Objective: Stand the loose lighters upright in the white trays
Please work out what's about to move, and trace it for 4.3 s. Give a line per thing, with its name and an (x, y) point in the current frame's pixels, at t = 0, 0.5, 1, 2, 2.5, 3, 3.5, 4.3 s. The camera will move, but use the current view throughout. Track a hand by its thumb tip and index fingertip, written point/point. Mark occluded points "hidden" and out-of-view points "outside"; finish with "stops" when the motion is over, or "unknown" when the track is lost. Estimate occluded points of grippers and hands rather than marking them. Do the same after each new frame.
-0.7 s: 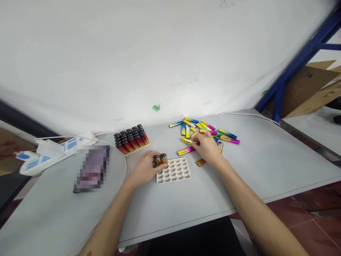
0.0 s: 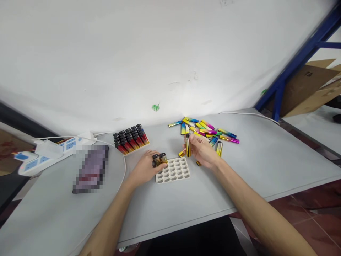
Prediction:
gold lighter with black top: (188, 146) (183, 146) (188, 148) (189, 148) (178, 154) (171, 156) stops
left hand: (166, 163)/(162, 163) (166, 163)/(164, 162) (166, 163)/(164, 161) (167, 164)/(166, 161) (168, 163)/(167, 158) (170, 162)/(169, 153) (171, 161)/(169, 153) (170, 162)/(169, 156)
right hand: (190, 136)/(187, 141) (180, 144)/(183, 150) (184, 138)/(188, 156) (186, 140)/(189, 156) (175, 152)/(175, 154) (170, 158)/(167, 156) (204, 136)/(202, 140) (205, 132)/(208, 144)

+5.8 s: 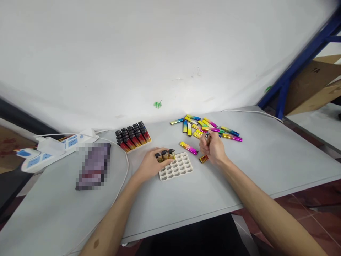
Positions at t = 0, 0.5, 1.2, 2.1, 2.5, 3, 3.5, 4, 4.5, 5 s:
gold lighter with black top: (207, 139) (196, 139) (179, 151) stops
gold lighter with black top: hidden hidden hidden hidden (204, 134) (203, 134) (206, 137) (202, 137) (203, 142) (206, 141)
right hand: (206, 129)/(207, 145) (196, 134)/(192, 139) (179, 151)/(179, 147) (205, 136)/(207, 134) (204, 137)/(208, 136) (205, 136)/(204, 134) (210, 126)/(201, 129) (202, 129)/(193, 135) (202, 130)/(202, 149) (204, 130)/(206, 147)

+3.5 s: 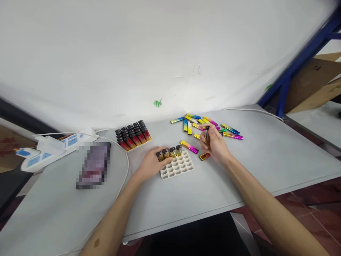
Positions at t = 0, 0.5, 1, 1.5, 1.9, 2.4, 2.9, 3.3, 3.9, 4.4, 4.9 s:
gold lighter with black top: (207, 136) (202, 136) (204, 141) (207, 139) (206, 139) (197, 139) (187, 147) (185, 147) (186, 150) (180, 147) (180, 144)
pink and yellow lighter: (190, 147) (190, 147) (190, 147) (190, 147) (190, 147) (190, 147) (190, 147) (190, 147) (190, 147) (192, 147) (207, 132)
left hand: (173, 158)/(171, 151) (173, 158)/(171, 151) (173, 158)/(171, 152) (173, 158)/(171, 151) (173, 157)/(170, 151) (173, 158)/(170, 151) (173, 158)/(171, 151) (173, 158)/(171, 151) (173, 158)/(170, 156) (168, 155)/(163, 149) (169, 154)/(164, 149)
right hand: (210, 124)/(201, 128) (203, 128)/(193, 134) (203, 129)/(202, 148) (205, 129)/(206, 145) (204, 129)/(206, 146) (198, 133)/(193, 142) (186, 147)/(185, 144) (187, 146)/(185, 142) (198, 134)/(196, 137) (192, 151)/(197, 149) (202, 129)/(200, 133)

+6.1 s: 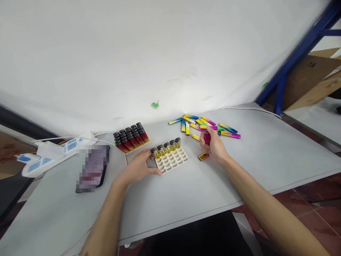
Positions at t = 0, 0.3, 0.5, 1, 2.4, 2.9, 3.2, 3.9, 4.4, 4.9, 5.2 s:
gold lighter with black top: (178, 144) (178, 140) (177, 141) (180, 140) (179, 140) (179, 140) (179, 140) (179, 140) (179, 140) (179, 140) (179, 137)
pink and yellow lighter: (207, 139) (206, 139) (205, 140) (182, 151) (159, 151) stops
pink and yellow lighter: (204, 156) (204, 156) (204, 156) hidden (207, 153) (201, 135) (201, 136) (203, 142) (203, 142) (185, 146) (166, 152)
left hand: (163, 172)/(154, 163) (164, 169)/(154, 162) (164, 168)/(155, 161) (162, 158)/(156, 160) (163, 155)/(154, 159) (163, 156)/(155, 159) (163, 156)/(156, 159) (163, 156)/(156, 159) (163, 156)/(157, 157) (163, 156)/(160, 151) (164, 157)/(161, 153)
right hand: (205, 126)/(205, 143) (204, 130)/(204, 145) (203, 130)/(204, 145) (179, 154)/(180, 150) (201, 157)/(217, 151) (196, 137)/(192, 133) (201, 129)/(198, 142) (203, 131)/(204, 149) (202, 133)/(204, 149) (182, 147)/(183, 145) (170, 152)/(168, 147)

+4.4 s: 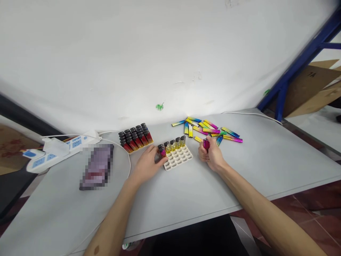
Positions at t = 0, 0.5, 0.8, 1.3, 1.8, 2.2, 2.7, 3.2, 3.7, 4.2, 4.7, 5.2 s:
white slotted tray: (177, 157) (177, 158) (176, 159) (174, 161) (177, 158) (174, 159) (174, 159) (174, 159) (174, 159) (174, 159) (175, 161) (175, 164)
pink and yellow lighter: (206, 144) (189, 148) (171, 152) (169, 152) (168, 150) (165, 150) (165, 150) (165, 150) (165, 150) (166, 150) (166, 151) (167, 153)
pink and yellow lighter: (202, 142) (202, 142) (202, 142) (202, 142) (202, 142) (203, 141) (205, 139) (202, 136) (202, 147) (202, 148) (195, 143) (181, 155)
left hand: (166, 157)/(160, 157) (166, 156)/(163, 152) (167, 158)/(164, 153) (168, 157)/(166, 151) (170, 155)/(166, 146) (168, 156)/(164, 148) (168, 156)/(163, 149) (168, 156)/(163, 150) (168, 156)/(163, 149) (168, 156)/(164, 150) (169, 157)/(165, 149) (171, 160)/(169, 150)
right hand: (205, 136)/(207, 151) (187, 149)/(187, 146) (174, 153)/(172, 148) (174, 151)/(169, 149) (200, 138)/(201, 132) (200, 143)/(203, 141) (199, 137)/(199, 135) (200, 135)/(197, 143) (200, 139)/(201, 152) (200, 139)/(201, 152) (195, 140)/(190, 144) (180, 159)/(181, 154)

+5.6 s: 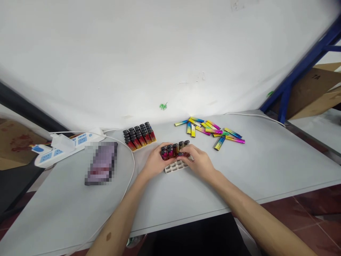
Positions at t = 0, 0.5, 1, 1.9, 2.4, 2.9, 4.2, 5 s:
pink and yellow lighter: (218, 135) (218, 135) (217, 134) (218, 139) (216, 140) (213, 140) (180, 150) (181, 149)
right hand: (179, 157)/(179, 154) (191, 145)/(187, 138) (214, 135)/(213, 131) (216, 129)/(218, 143) (214, 129)/(214, 145) (213, 130)/(209, 144) (184, 155)/(180, 149) (207, 139)/(209, 139)

